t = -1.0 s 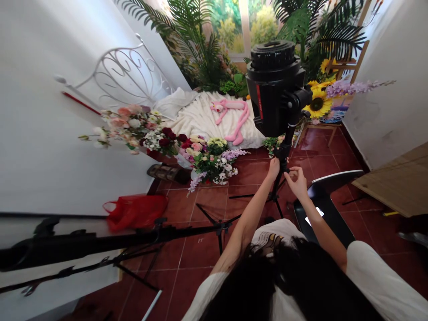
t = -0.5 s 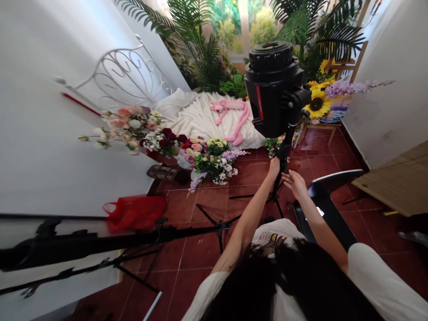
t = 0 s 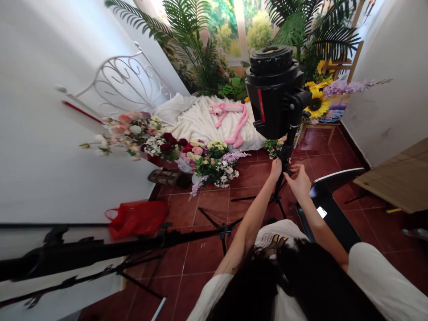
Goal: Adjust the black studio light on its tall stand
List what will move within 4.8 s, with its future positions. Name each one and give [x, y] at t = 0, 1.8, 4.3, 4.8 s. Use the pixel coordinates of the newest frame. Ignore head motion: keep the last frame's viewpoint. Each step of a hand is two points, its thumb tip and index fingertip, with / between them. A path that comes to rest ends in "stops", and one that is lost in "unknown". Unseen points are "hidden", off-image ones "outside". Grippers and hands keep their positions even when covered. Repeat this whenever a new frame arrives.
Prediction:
black dome-reflector studio light on tall stand: [114, 250] [114, 250] outside outside
left hand: [281, 151]/[288, 159] [238, 217]/[241, 218] [133, 246]/[151, 237] [135, 246]/[154, 237]
right hand: [285, 173]/[292, 169] [268, 182]/[268, 186] unknown

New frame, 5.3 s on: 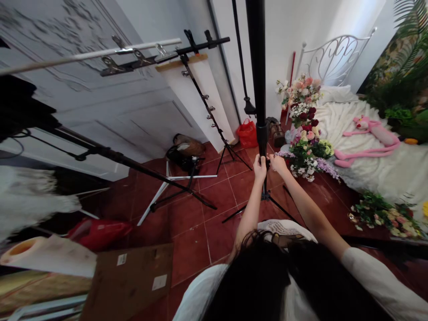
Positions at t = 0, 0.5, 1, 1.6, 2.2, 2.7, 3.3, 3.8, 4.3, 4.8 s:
black dome-reflector studio light on tall stand: [260, 103] [261, 99] [261, 97] [260, 93] [262, 95] [261, 90] [264, 89] [263, 73] [251, 42] [250, 46]
left hand: [263, 155]/[267, 159] [263, 156]/[266, 159] [263, 155]/[266, 158] [263, 156]/[266, 158] [264, 156]/[267, 158] [263, 156]/[266, 158] [263, 154]/[267, 156] [247, 154]/[261, 149] unknown

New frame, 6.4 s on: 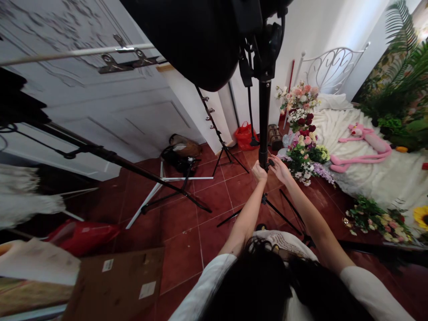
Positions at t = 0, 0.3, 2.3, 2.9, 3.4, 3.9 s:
black dome-reflector studio light on tall stand: [251, 52] [248, 48] [247, 49] [252, 55] [287, 153] [287, 153]
right hand: [274, 158]/[271, 157] [273, 156]/[269, 156] [271, 161]/[271, 162] [310, 213]/[308, 210] [365, 248]/[365, 248] [401, 268]/[399, 281]

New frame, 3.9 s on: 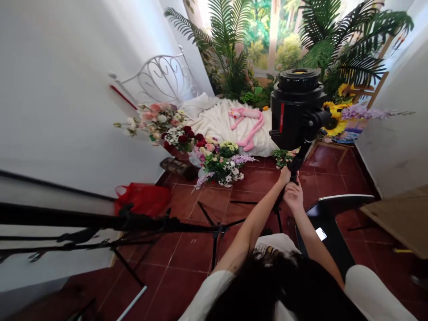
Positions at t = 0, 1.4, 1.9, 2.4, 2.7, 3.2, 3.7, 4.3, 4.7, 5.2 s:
black studio light with red stripe on stand: [298, 114] [296, 113] [297, 113] [289, 110] [304, 81] [315, 52] [314, 57] stops
right hand: [297, 181]/[300, 188] [288, 187]/[300, 193] [283, 169]/[298, 159] [284, 164]/[293, 160] [288, 152]/[298, 145] [292, 136]/[303, 126] [293, 181]/[305, 182] [299, 179]/[299, 195] [299, 181]/[299, 196] [288, 188]/[301, 195]

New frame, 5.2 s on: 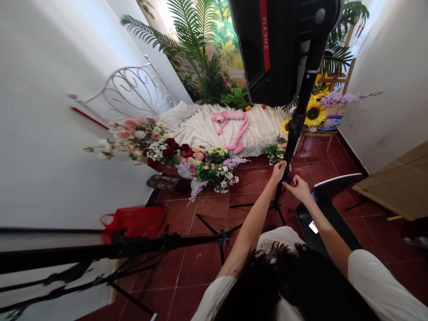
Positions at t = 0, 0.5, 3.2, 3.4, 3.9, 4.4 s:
left hand: [285, 161]/[290, 168] [285, 161]/[289, 168] [151, 246]/[163, 234] stops
right hand: [283, 181]/[296, 184] [282, 177]/[292, 185] [159, 228]/[176, 232] [156, 234]/[175, 231] [160, 228]/[165, 228] [168, 226]/[171, 225]

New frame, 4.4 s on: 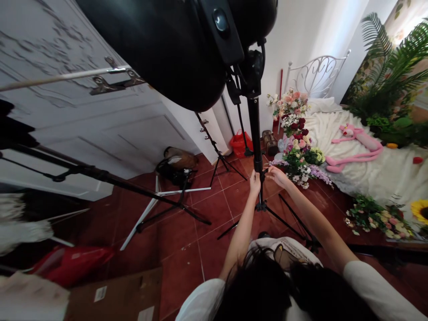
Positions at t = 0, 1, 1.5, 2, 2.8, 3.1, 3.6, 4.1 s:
black dome-reflector studio light on tall stand: [217, 62] [221, 59] [222, 59] [239, 52] [253, 92] [254, 95] stops
right hand: [268, 171]/[269, 172] [271, 164]/[266, 172] [247, 168]/[254, 161] [246, 162]/[253, 161] [246, 150]/[250, 141] [265, 169]/[262, 162] [268, 184]/[265, 172] [266, 178]/[264, 166]

